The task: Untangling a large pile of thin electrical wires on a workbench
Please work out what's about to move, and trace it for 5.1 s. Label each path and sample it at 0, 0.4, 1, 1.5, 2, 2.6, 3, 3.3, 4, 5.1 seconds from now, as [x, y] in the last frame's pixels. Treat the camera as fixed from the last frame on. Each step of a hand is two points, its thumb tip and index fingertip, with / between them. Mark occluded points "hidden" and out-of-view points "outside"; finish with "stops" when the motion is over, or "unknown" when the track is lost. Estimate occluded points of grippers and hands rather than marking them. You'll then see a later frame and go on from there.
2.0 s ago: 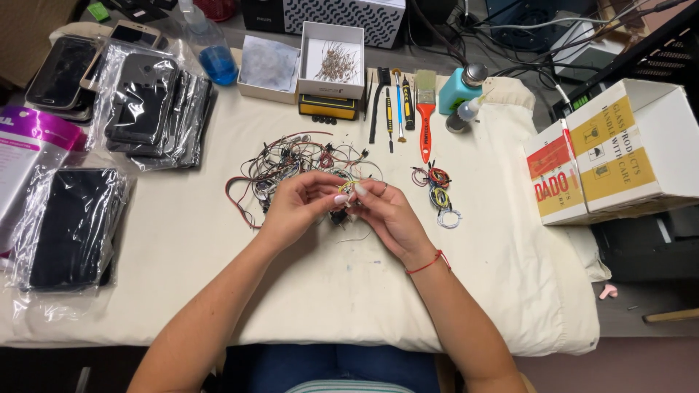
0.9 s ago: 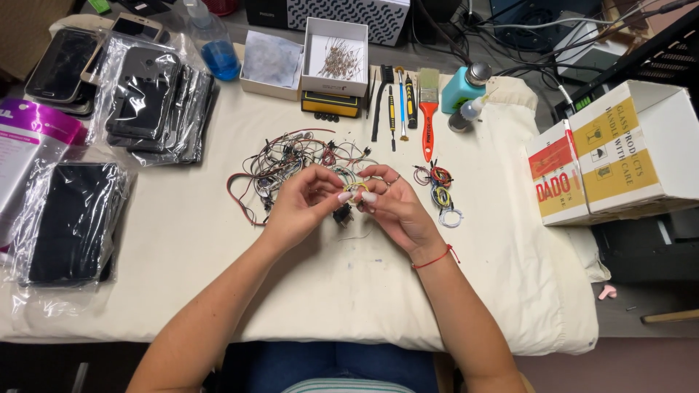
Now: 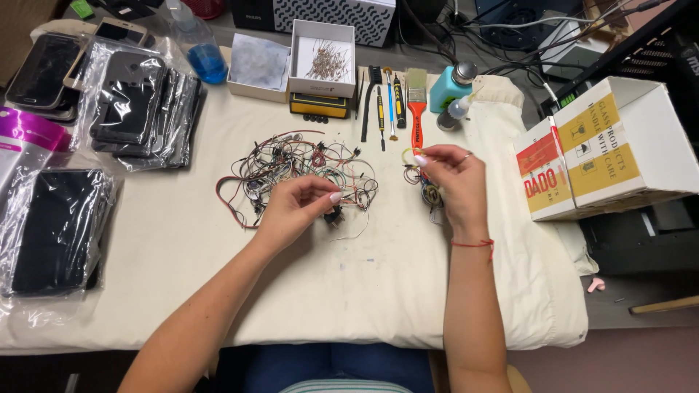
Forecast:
small yellow wire coil: [412, 157] [440, 163] [435, 171] stops
thin red wire: [296, 132] [296, 132] [296, 132] [296, 132] [296, 132] [296, 132] [296, 132] [296, 132] [287, 136] [319, 136]
thin black wire: hidden hidden hidden hidden hidden hidden hidden hidden [287, 137] [319, 137]
left hand: [338, 199]/[340, 189] [342, 203]/[343, 194] [342, 201]/[342, 193] [339, 201]/[339, 193] [271, 147]/[271, 145] [242, 130]/[236, 121] [283, 174]/[269, 141] [284, 189]/[281, 166] [276, 188]/[275, 154] [272, 156]/[274, 142]
right hand: [416, 160]/[424, 150] [446, 167]/[453, 158] [445, 176]/[448, 169] [505, 139]/[510, 117] [408, 155]/[402, 127] [376, 181]/[359, 156] [358, 181]/[348, 171] [346, 170]/[338, 165] [303, 134]/[300, 127] [334, 147]/[324, 137]

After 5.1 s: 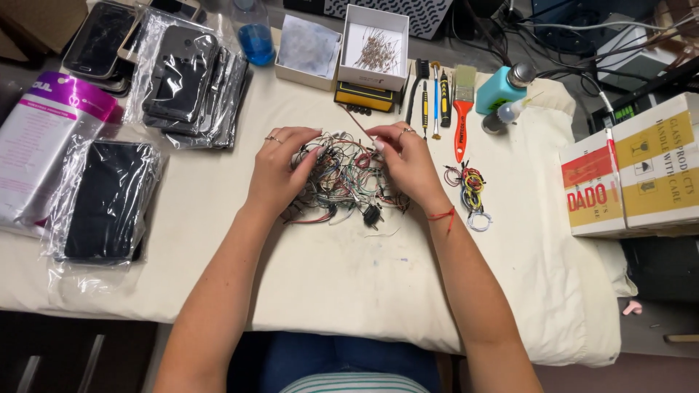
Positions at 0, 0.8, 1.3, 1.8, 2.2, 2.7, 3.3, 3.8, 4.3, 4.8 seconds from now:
large tangle of thin wires: [342, 176] [358, 170] stops
thin red wire: [364, 131] [361, 187] [356, 180] [355, 192] [368, 202] [371, 228] [377, 241] [370, 245] [358, 242] [366, 249]
thin black wire: [364, 132] [360, 187] [356, 180] [355, 192] [368, 201] [371, 228] [377, 241] [370, 244] [358, 242] [366, 248]
left hand: [318, 148]/[322, 134] [350, 167]/[349, 160] [332, 153]/[337, 155] [332, 156]/[342, 164] [357, 177]/[365, 184] [363, 184]/[370, 192] [376, 200]/[384, 214] [379, 202]/[383, 214] [375, 204]/[375, 212] [371, 197]/[376, 204]
right hand: [378, 144]/[369, 132] [378, 209]/[373, 193] [380, 217]/[374, 200] [380, 230]/[371, 216] [379, 215]/[376, 193] [387, 207]/[387, 187] [380, 214]/[386, 196] [376, 216]/[384, 202] [377, 209]/[379, 208] [378, 207]/[395, 206]

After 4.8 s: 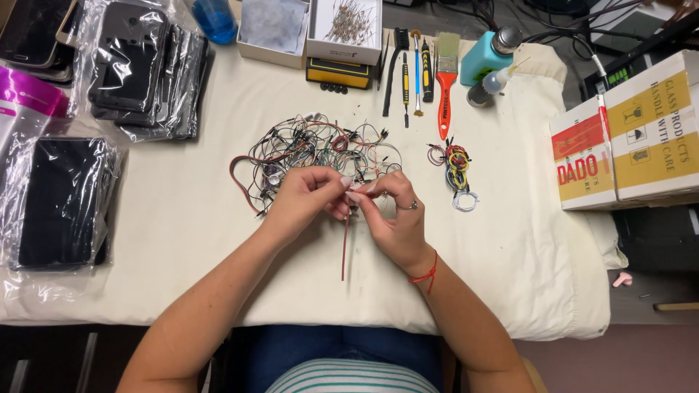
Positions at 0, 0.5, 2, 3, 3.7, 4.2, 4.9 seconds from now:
thin red wire: [345, 238] [337, 234] [331, 192] [399, 158] [386, 230] stops
thin black wire: [344, 238] [336, 234] [325, 183] [257, 126] [366, 164] [374, 173] [369, 180]
left hand: [348, 183]/[354, 190] [352, 179]/[354, 187] [298, 134]/[305, 145] [229, 104]/[245, 110] [318, 150]/[329, 153] [340, 172]/[346, 171] [349, 196]/[359, 190]
right hand: [355, 193]/[372, 192] [355, 195]/[373, 203] [343, 218]/[361, 244] [448, 178]/[459, 216] [424, 163]/[419, 153] [409, 159]/[411, 150] [388, 163]/[389, 161]

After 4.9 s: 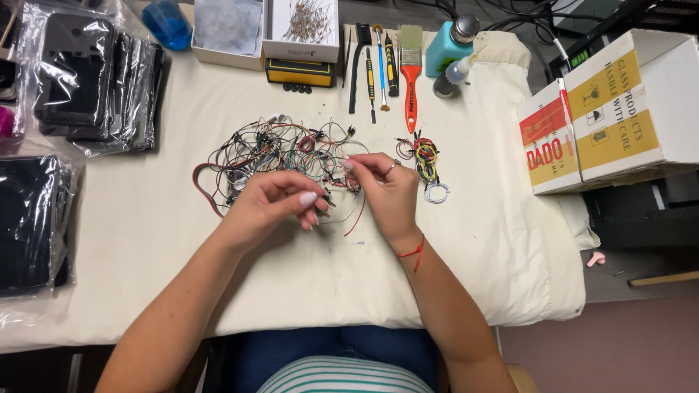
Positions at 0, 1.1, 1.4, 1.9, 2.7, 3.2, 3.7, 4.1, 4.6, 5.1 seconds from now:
thin black wire: [332, 181] [329, 187] [328, 198] [325, 212] [324, 188] [320, 183] [321, 183] [325, 186] stops
left hand: [312, 199]/[322, 191] [318, 198]/[327, 187] [323, 208]/[330, 195] [326, 228]/[329, 213] [319, 192]/[318, 181] [315, 191]/[312, 179] [316, 188]/[314, 176] [318, 187]/[317, 177] [321, 190]/[319, 179] [324, 192]/[322, 174]
right hand: [350, 163]/[352, 160] [336, 179]/[334, 178] [333, 186]/[333, 181] [326, 200]/[325, 194] [335, 181]/[336, 178] [328, 187]/[323, 175] [328, 185]/[323, 177] [332, 189]/[328, 182] [338, 179]/[327, 188] [333, 190]/[336, 185]

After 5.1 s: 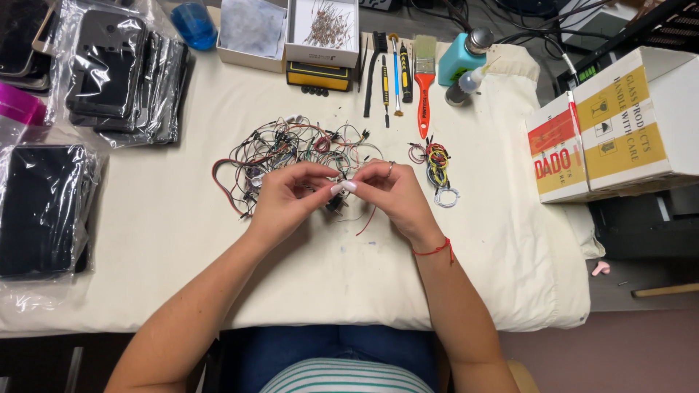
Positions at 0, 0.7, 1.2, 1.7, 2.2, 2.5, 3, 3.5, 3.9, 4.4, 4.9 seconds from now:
thin red wire: [369, 219] [369, 219] [384, 200] [391, 203] [395, 213] [381, 207] [348, 185] [334, 179] [338, 189] [342, 197] [347, 195]
thin black wire: [342, 181] [439, 152] hidden hidden hidden hidden hidden hidden hidden hidden hidden
left hand: [338, 189]/[337, 172] [335, 181]/[333, 174] [357, 223]/[360, 218] [358, 228]/[353, 226] [360, 232]/[350, 230] [355, 217]/[352, 217] [341, 187]/[349, 187] [329, 173]/[334, 165] [336, 185]/[342, 178] [338, 202]/[346, 191] [342, 204]/[348, 193]
right hand: [346, 187]/[349, 183] [443, 151]/[446, 153] [438, 151]/[439, 152] [402, 151]/[407, 153] [397, 168]/[397, 164] [378, 201]/[373, 193] [366, 182]/[368, 177] [335, 195]/[333, 193] [339, 192]/[340, 191] [340, 196]/[345, 194] [343, 197]/[356, 191]

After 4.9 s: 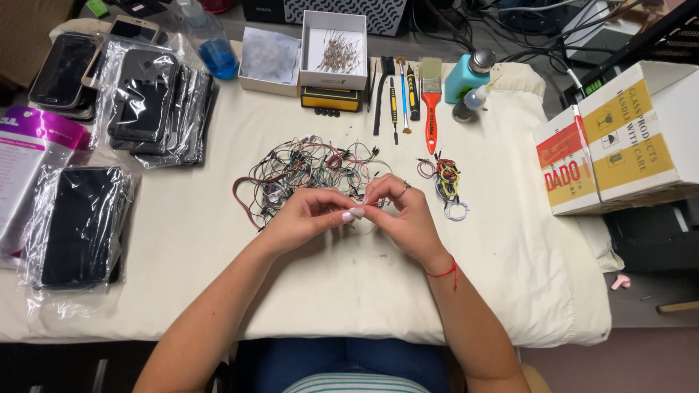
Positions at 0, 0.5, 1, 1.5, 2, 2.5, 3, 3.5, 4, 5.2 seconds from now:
thin red wire: [358, 207] [356, 212] [354, 209] [354, 199] [357, 202] [354, 200] [348, 198] stops
left hand: [355, 218]/[360, 207] [352, 215]/[356, 206] [353, 217]/[355, 206] [347, 207]/[350, 195] [352, 208]/[355, 198] [350, 204]/[350, 192] [343, 199]/[342, 190] [342, 194]/[340, 183] stops
right hand: [356, 211]/[367, 205] [355, 204]/[367, 200] [356, 198]/[368, 197] [365, 200]/[359, 190] [367, 198]/[363, 187] [360, 201]/[358, 192] [353, 204]/[349, 198] [346, 213]/[350, 194] [346, 203]/[346, 203] [364, 202]/[356, 188]

